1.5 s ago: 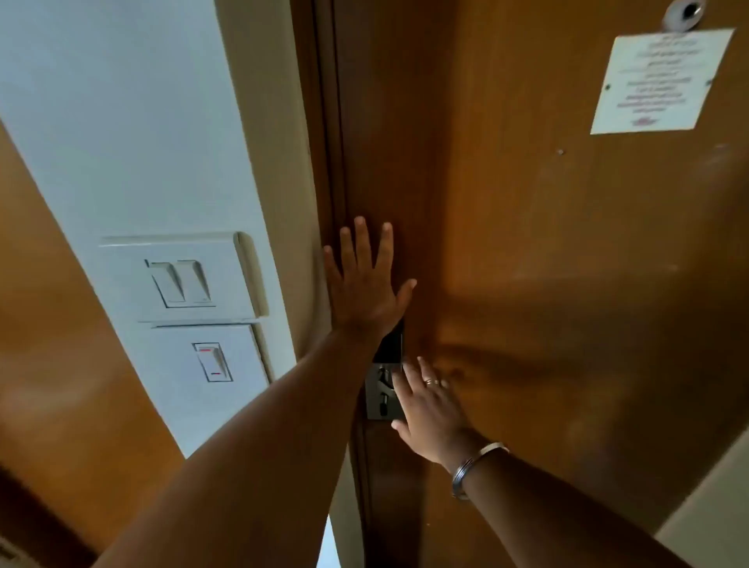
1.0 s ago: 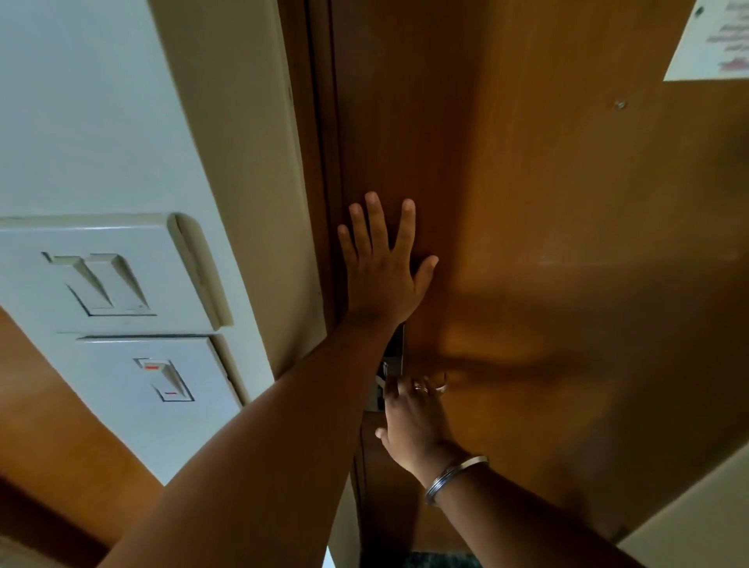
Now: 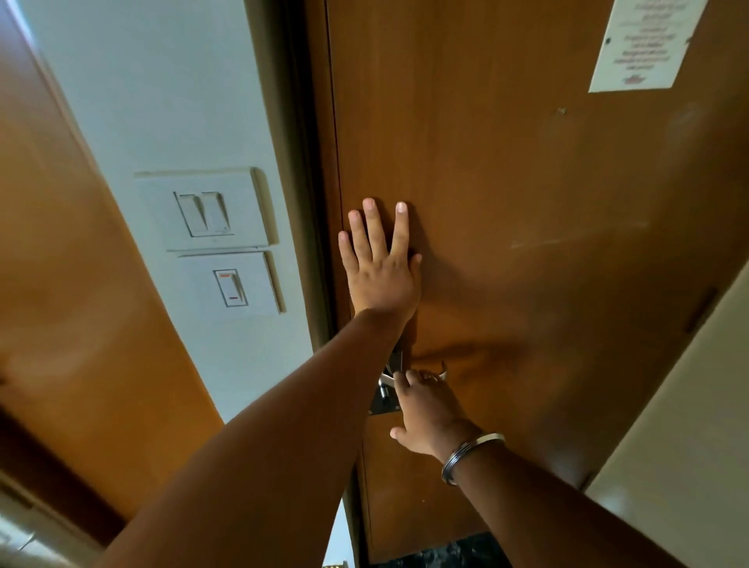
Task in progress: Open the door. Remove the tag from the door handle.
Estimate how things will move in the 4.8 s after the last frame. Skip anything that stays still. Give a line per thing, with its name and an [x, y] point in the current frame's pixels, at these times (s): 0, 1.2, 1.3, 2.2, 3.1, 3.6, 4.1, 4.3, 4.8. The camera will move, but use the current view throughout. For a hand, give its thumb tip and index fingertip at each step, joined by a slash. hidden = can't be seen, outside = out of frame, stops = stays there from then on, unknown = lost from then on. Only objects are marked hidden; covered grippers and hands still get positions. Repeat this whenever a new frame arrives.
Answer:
brown wooden door: [509, 258] [626, 373] [649, 403] outside outside outside outside outside outside
left hand: [416, 254]/[393, 206] outside/[571, 506] [498, 562]/[497, 465] outside outside outside [668, 551]/[670, 547] [625, 545]/[634, 546] outside
right hand: [387, 426]/[395, 369] outside outside outside outside outside outside outside outside

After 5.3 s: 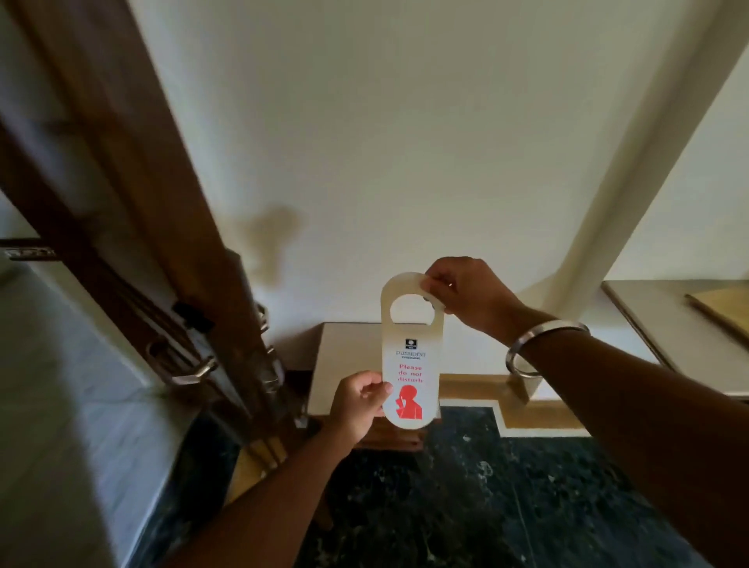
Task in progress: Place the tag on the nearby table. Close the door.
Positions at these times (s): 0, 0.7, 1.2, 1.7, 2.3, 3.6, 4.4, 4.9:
brown wooden door: [146, 223] [146, 223] [146, 223] [146, 223] [83, 161] outside outside outside
white do-not-disturb tag: [411, 351] [398, 321] [397, 365] [397, 365] hidden hidden hidden hidden
left hand: [391, 387]/[388, 385] [383, 341]/[382, 340] [380, 374]/[378, 373] [337, 316]/[319, 309] [252, 208]/[213, 166] outside outside outside
right hand: [427, 280]/[428, 292] [411, 287]/[408, 288] [403, 342]/[403, 333] [368, 296]/[348, 273] [283, 282]/[234, 234] [58, 472]/outside outside outside

